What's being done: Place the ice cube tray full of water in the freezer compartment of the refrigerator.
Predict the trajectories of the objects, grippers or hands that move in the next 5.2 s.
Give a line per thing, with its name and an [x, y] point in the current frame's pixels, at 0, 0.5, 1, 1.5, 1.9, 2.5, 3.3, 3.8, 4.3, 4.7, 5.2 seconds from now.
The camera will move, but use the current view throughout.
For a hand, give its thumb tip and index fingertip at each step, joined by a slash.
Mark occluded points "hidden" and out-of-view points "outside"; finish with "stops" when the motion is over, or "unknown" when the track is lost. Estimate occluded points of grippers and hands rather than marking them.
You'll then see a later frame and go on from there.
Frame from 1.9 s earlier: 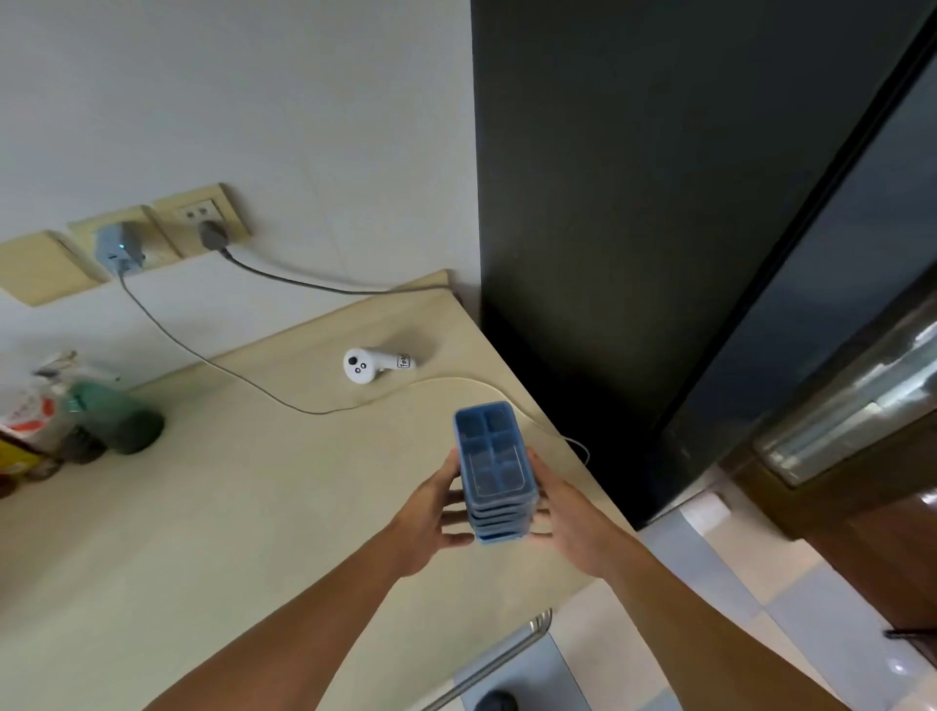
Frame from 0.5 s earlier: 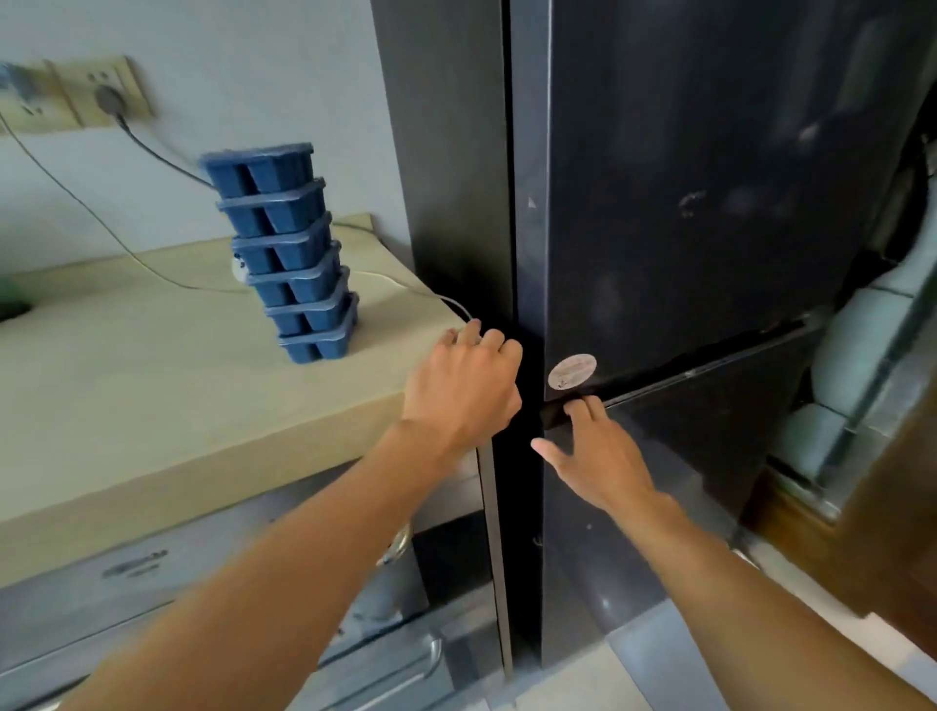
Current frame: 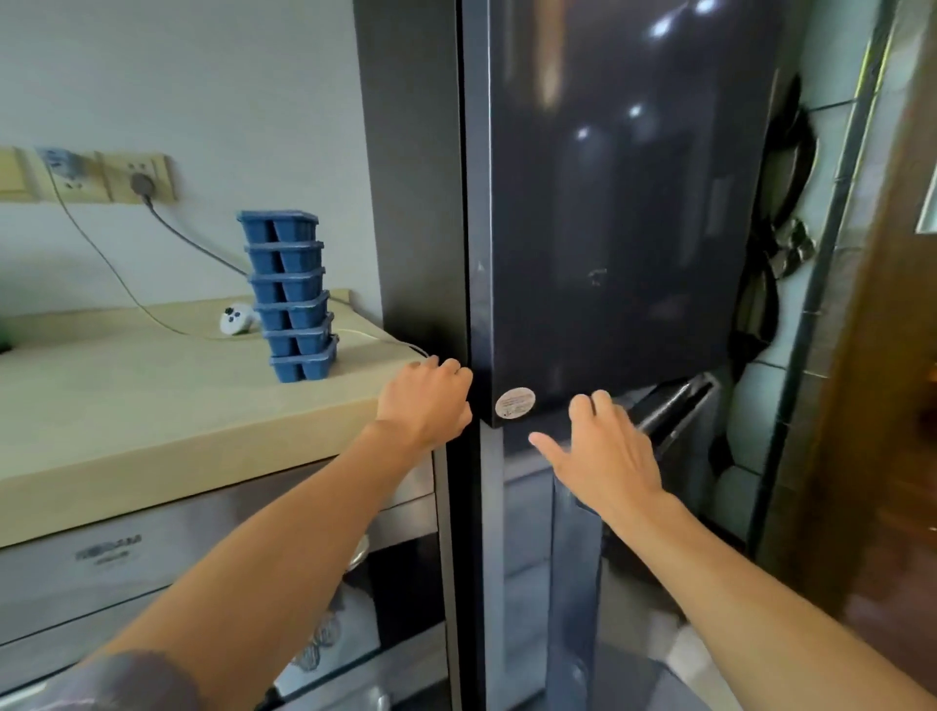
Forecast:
blue lidded ice cube tray: [278, 226] [278, 226] [278, 226] [278, 226] [278, 226] [278, 226] [278, 226] [283, 233] [308, 220] [388, 241] [479, 279]
blue lidded ice cube tray: [286, 257] [286, 257] [286, 257] [286, 257] [286, 257] [286, 257] [286, 257] [286, 257] [284, 258] [292, 254] [395, 253]
dark freezer door with white lining: [630, 564] [732, 569] [801, 593] [828, 562] [840, 569] [844, 575] [814, 540] stops
shallow white freezer drawer: hidden [586, 442] [586, 442] [601, 418] [610, 431] [617, 449] [602, 480] stops
left hand: [465, 393]/[458, 385] [479, 384]/[458, 389] [607, 469]/[591, 450] [586, 465]/[568, 434] [593, 472]/[585, 458] [647, 500]/[634, 477] [469, 327]/[461, 340] [240, 271]/[198, 259] [301, 257]/[240, 223] [310, 251]/[289, 246] [414, 257]/[394, 244]
right hand: [529, 433]/[573, 425] [554, 439]/[586, 429] [641, 429]/[667, 417] [706, 434]/[728, 403] [721, 447]/[746, 413] [720, 445]/[747, 410] [500, 289]/[545, 320] [239, 202]/[284, 193] [300, 210]/[328, 230] [390, 233]/[394, 233] [492, 266]/[490, 260]

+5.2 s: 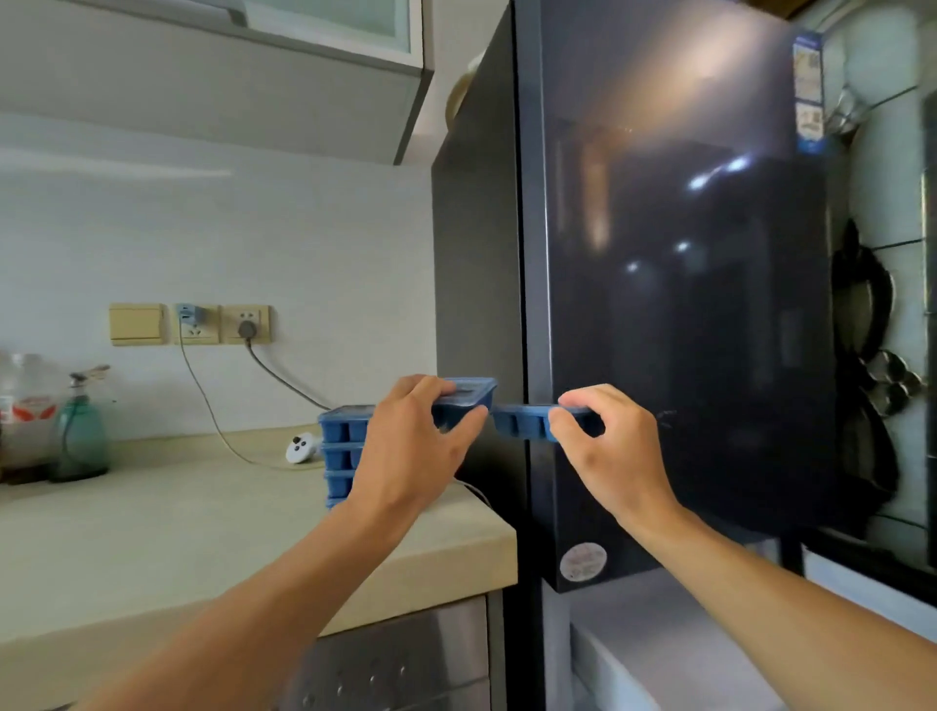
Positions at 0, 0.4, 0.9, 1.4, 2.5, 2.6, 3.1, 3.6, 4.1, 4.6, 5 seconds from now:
blue lidded ice cube tray: [542, 422] [687, 523] [756, 628] [712, 615] [712, 599] stops
blue lidded ice cube tray: [458, 399] [599, 493] [698, 637] [683, 619] [681, 604] stops
blue lidded ice cube tray: [347, 425] [347, 425] [347, 425] [347, 425] [347, 425] [347, 425] [347, 425] [347, 425] [355, 426] [444, 431] [511, 483]
blue lidded ice cube tray: [341, 456] [341, 456] [341, 456] [341, 456] [341, 456] [341, 456] [341, 456] [341, 456] [341, 456] [368, 447] [440, 432]
left hand: [477, 406]/[458, 392] [623, 514]/[595, 483] [730, 647]/[707, 632] [712, 620]/[682, 599] [702, 629]/[682, 594] [715, 632]/[693, 598] [678, 613]/[676, 612] [393, 482]/[393, 492] [304, 472]/[289, 460] [386, 450]/[368, 442] [451, 446]/[443, 440]
right hand: [557, 414]/[554, 407] [711, 525]/[706, 517] [767, 625]/[792, 646] [723, 619]/[727, 608] [750, 617]/[743, 621] [761, 614]/[754, 624] [701, 552]/[759, 584] [411, 415]/[443, 434] [328, 424]/[358, 425] [437, 446]/[444, 418] [516, 516]/[513, 472]

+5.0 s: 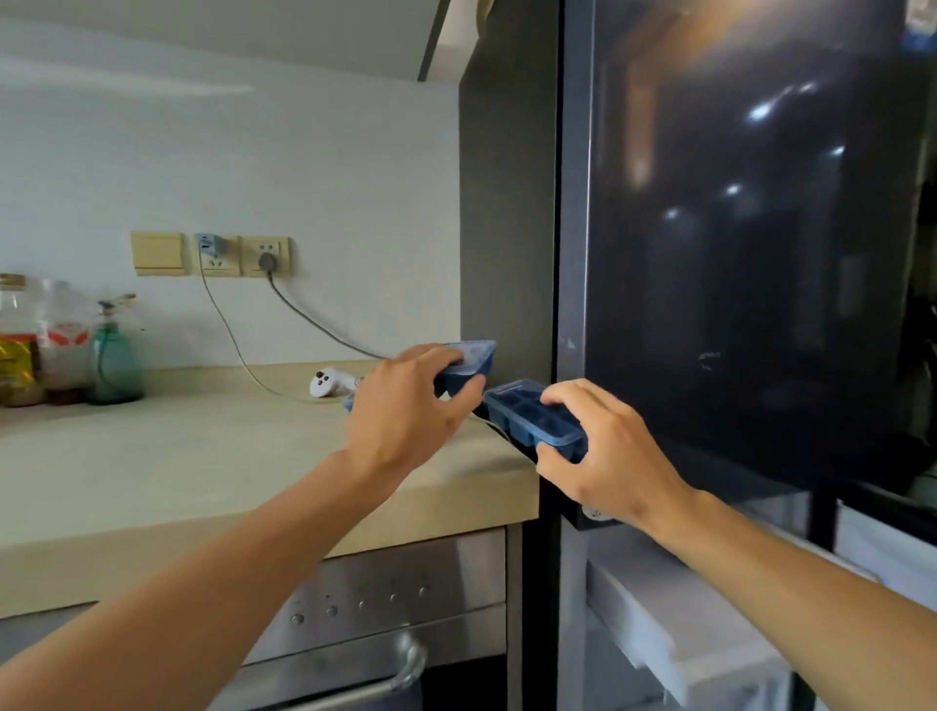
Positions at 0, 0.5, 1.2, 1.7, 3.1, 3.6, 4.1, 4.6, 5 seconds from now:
blue lidded ice cube tray: [534, 419] [734, 576] [701, 587] [677, 567] [653, 552] stops
blue lidded ice cube tray: [461, 365] [688, 534] [666, 575] [635, 561] [624, 558] stops
blue lidded ice cube tray: [387, 409] [387, 409] [387, 409] [387, 409] [387, 409] [382, 409] [430, 394] [528, 409] [672, 477]
blue lidded ice cube tray: [385, 438] [385, 438] [385, 438] [385, 438] [385, 438] [385, 438] [385, 429] [404, 419] [561, 415]
left hand: [473, 377]/[465, 372] [721, 571]/[695, 529] [692, 581]/[670, 577] [670, 592]/[651, 574] [610, 550]/[606, 544] [313, 453]/[317, 470] [389, 437]/[372, 399] [404, 421]/[399, 431] [565, 434]/[563, 417]
right hand: [540, 450]/[538, 407] [745, 621]/[740, 584] [717, 610]/[733, 589] [711, 598]/[719, 592] [635, 505]/[701, 538] [330, 403]/[379, 398] [411, 403]/[426, 383] [529, 424]/[528, 402] [691, 494]/[676, 475]

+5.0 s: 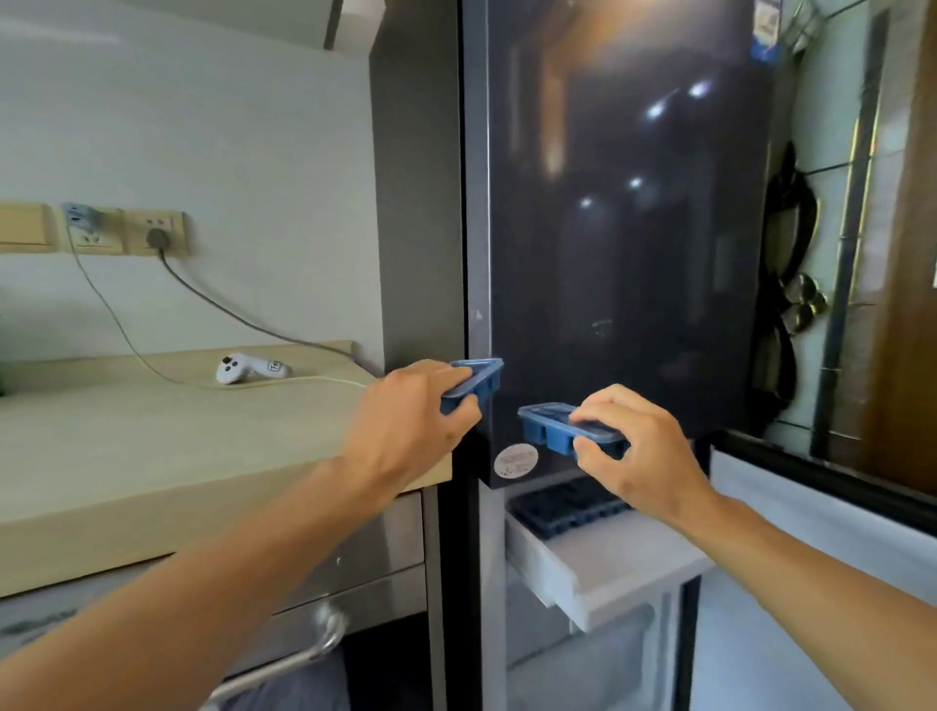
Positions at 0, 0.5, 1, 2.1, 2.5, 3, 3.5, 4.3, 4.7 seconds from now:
blue lidded ice cube tray: [568, 430] [684, 517] [669, 516] [615, 479] stops
blue lidded ice cube tray: [470, 381] [626, 511] [624, 530] [588, 486] stops
dark freezer door with white lining: [820, 594] [820, 594] [820, 594] [820, 594] [820, 594] [820, 594] [920, 650] outside [698, 669]
shallow white freezer drawer: [608, 554] [608, 554] [608, 554] [619, 545] [608, 529] [579, 507] [584, 502] [589, 508] [589, 508]
left hand: [470, 395]/[471, 381] [631, 518]/[611, 522] [651, 534]/[627, 529] [657, 557]/[657, 550] [594, 569]/[590, 555] [535, 599]/[538, 539] [550, 571]/[545, 537] [590, 512]/[569, 506] [460, 481]/[452, 444]
right hand: [580, 440]/[570, 426] [684, 523]/[688, 514] [667, 524]/[682, 512] [669, 576]/[673, 553] [633, 560]/[642, 539] [621, 538]/[628, 499] [801, 515]/[844, 476] [767, 540]/[829, 504] [622, 516]/[668, 513]

